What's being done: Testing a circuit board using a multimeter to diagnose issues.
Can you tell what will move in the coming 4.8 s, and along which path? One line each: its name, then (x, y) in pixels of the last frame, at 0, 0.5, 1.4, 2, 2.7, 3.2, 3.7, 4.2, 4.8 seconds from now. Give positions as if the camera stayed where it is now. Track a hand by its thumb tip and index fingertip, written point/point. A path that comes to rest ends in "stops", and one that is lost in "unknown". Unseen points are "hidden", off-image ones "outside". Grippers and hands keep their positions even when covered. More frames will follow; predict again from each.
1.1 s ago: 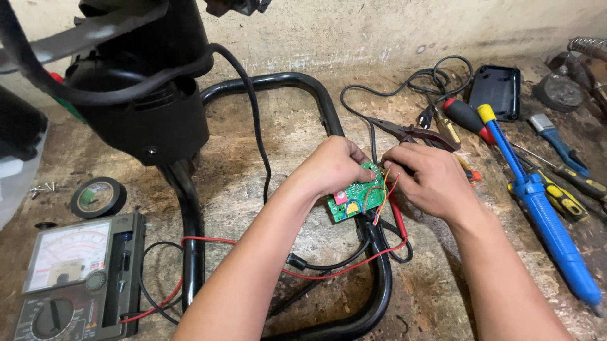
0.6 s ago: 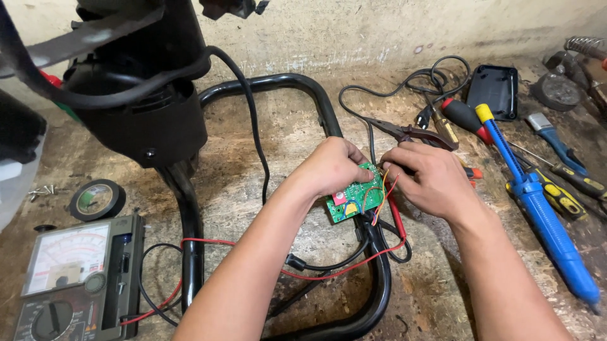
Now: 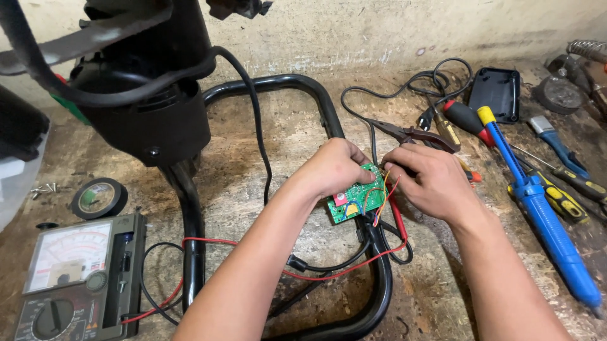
right hand: (386, 166)/(386, 165) (385, 166)/(386, 166) (387, 173)/(384, 166) (387, 170)/(385, 169) (386, 170)/(384, 169) (386, 171)/(385, 170) (381, 168)/(377, 163) (382, 161)/(377, 156) (385, 167)/(382, 162)

